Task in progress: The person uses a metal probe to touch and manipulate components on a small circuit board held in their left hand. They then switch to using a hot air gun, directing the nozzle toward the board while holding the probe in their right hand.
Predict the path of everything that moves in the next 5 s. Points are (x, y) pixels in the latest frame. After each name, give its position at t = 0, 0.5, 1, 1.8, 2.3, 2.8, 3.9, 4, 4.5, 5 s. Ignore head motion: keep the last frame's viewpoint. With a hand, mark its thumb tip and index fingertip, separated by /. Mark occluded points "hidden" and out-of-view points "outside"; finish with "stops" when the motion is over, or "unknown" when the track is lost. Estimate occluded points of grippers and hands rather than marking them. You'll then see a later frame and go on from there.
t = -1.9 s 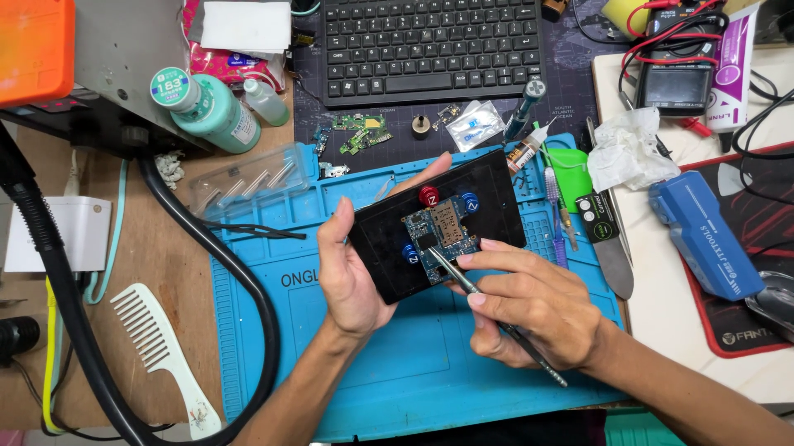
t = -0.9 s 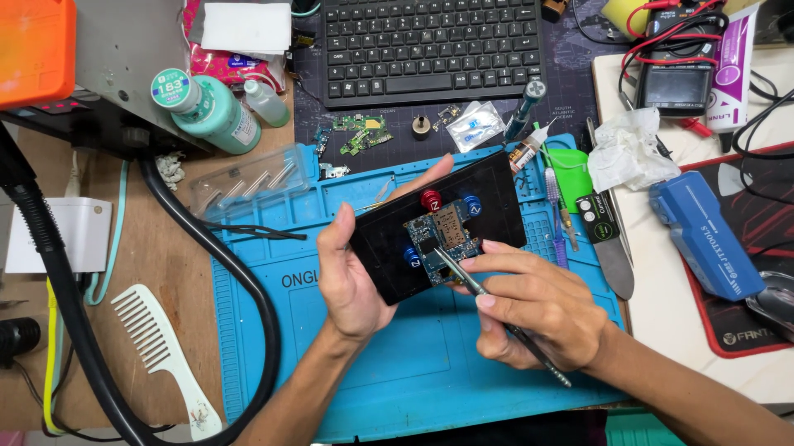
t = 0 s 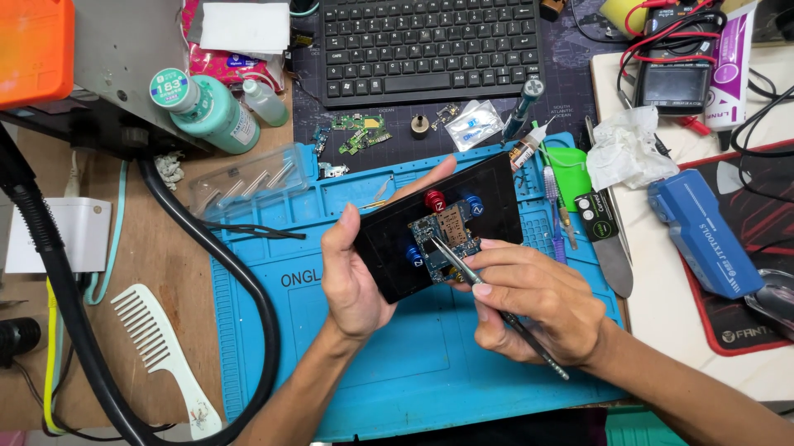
black PCB holder with clamped circuit board: (438, 228) (438, 229) (438, 228) (429, 190) (430, 201) (407, 191) (415, 196) stops
metal tweezers (probe): (500, 307) (501, 308) (501, 309) (498, 303) (512, 275) (490, 298) (492, 304) stops
left hand: (353, 205)/(446, 165) (353, 205)/(446, 165) (353, 205)/(446, 165) (361, 185)/(404, 128) (376, 178)/(465, 173) (340, 187)/(451, 158) (346, 192)/(464, 164) stops
right hand: (476, 312)/(482, 293) (476, 312)/(482, 293) (477, 311)/(482, 294) (477, 302)/(487, 289) (488, 268)/(499, 256) (472, 303)/(476, 289) stops

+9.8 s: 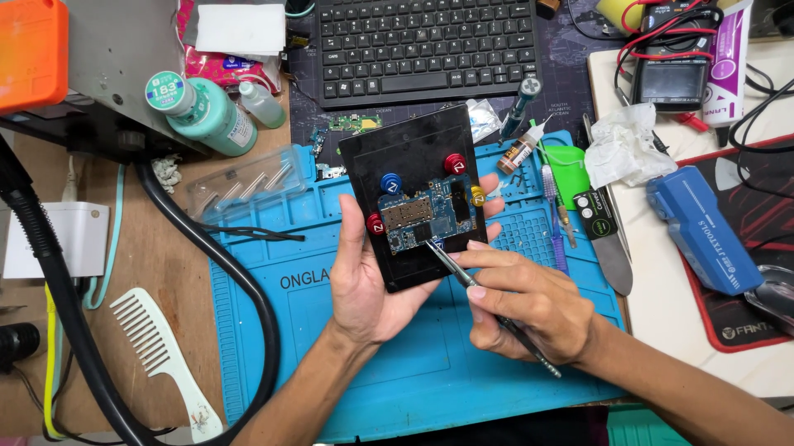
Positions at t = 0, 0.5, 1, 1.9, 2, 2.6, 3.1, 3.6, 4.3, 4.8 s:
black PCB holder with clamped circuit board: (413, 199) (414, 200) (414, 200) (415, 201) (415, 201) (416, 201) (415, 201) (417, 200) (428, 232) (424, 253)
metal tweezers (probe): (494, 308) (493, 309) (503, 307) (498, 301) (499, 301) (499, 301) (498, 301) (505, 302) (535, 233) (500, 254)
left hand: (344, 198)/(462, 167) (344, 198)/(462, 167) (348, 197)/(464, 169) (349, 198)/(463, 168) (348, 197)/(461, 168) (349, 198)/(463, 168) (348, 198)/(462, 169) (350, 192)/(463, 168) (383, 202)/(391, 180) (395, 241)/(378, 203)
right hand: (474, 316)/(475, 295) (475, 322)/(474, 295) (483, 320)/(489, 295) (479, 302)/(482, 288) (477, 298)/(481, 287) (478, 296)/(480, 287) (477, 298)/(481, 287) (485, 296)/(494, 286) (516, 226)/(499, 209) (476, 244)/(464, 238)

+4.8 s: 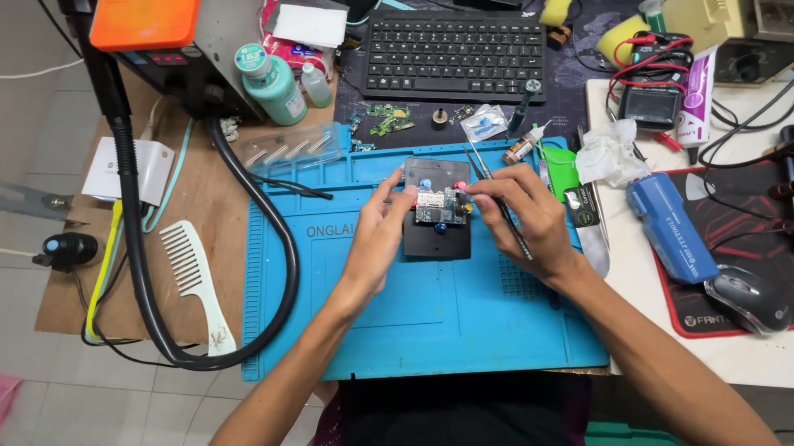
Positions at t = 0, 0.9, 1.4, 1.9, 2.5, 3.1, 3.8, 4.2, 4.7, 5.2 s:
metal tweezers (probe): (499, 202) (295, 175) (234, 161) (249, 170) (400, 87) (519, 121) (529, 116) (548, 146) (550, 145) (537, 148)
black hot air gun with hose: (104, 72) (104, 72) (104, 72) outside (46, 103) (314, 155) (358, 87) (345, 85) (321, 57) (312, 43)
left hand: (416, 187)/(403, 167) (173, 157)/(196, 133) (82, 119)/(146, 111) outside outside (161, 55)/(238, 104) outside/(315, 84) outside/(332, 80) outside/(314, 62) outside/(292, 42)
right hand: (481, 192)/(472, 188) (260, 160)/(255, 164) (198, 158)/(206, 161) (214, 171)/(224, 174) (418, 58)/(378, 69) (558, 102)/(493, 117) (566, 100)/(503, 104) (537, 106)/(516, 136) (541, 124)/(515, 142) (518, 132)/(498, 150)

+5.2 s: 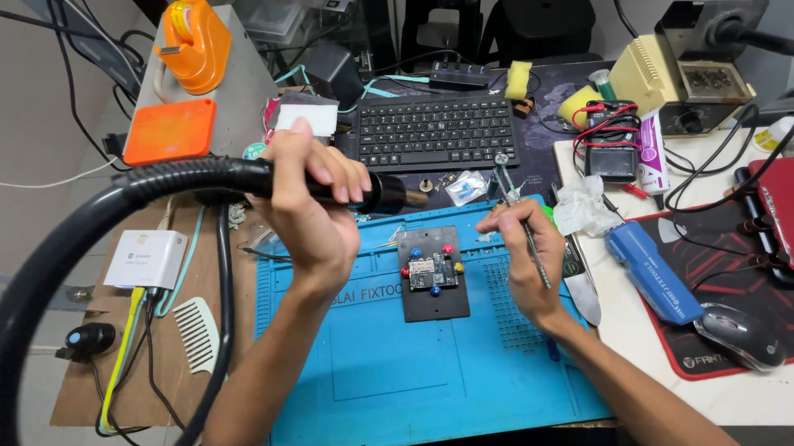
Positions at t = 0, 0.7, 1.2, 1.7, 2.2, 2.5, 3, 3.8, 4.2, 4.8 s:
metal tweezers (probe): (525, 229) (544, 219) (526, 238) (530, 236) (520, 228) (530, 239) (517, 243) (506, 270) (518, 245) (553, 243)
black hot air gun with hose: (337, 188) (373, 208) (331, 177) (361, 192) (375, 211) (346, 182) (340, 174) (311, 170) (333, 197) (364, 207)
left hand: (303, 128)/(321, 186) (370, 145)/(362, 209) (287, 129)/(301, 181) (315, 134)/(327, 190) (341, 149)/(336, 211) (320, 128)/(322, 189) (291, 120)/(299, 177) (270, 115)/(271, 173) (290, 132)/(282, 195) (328, 144)/(318, 207)
right hand: (506, 217)/(492, 231) (526, 210)/(509, 201) (505, 223)/(492, 241) (515, 218)/(498, 237) (493, 215)/(480, 224) (504, 237)/(496, 238) (489, 230)/(477, 239) (476, 264)/(468, 261) (492, 229)/(476, 236) (537, 214)/(511, 221)

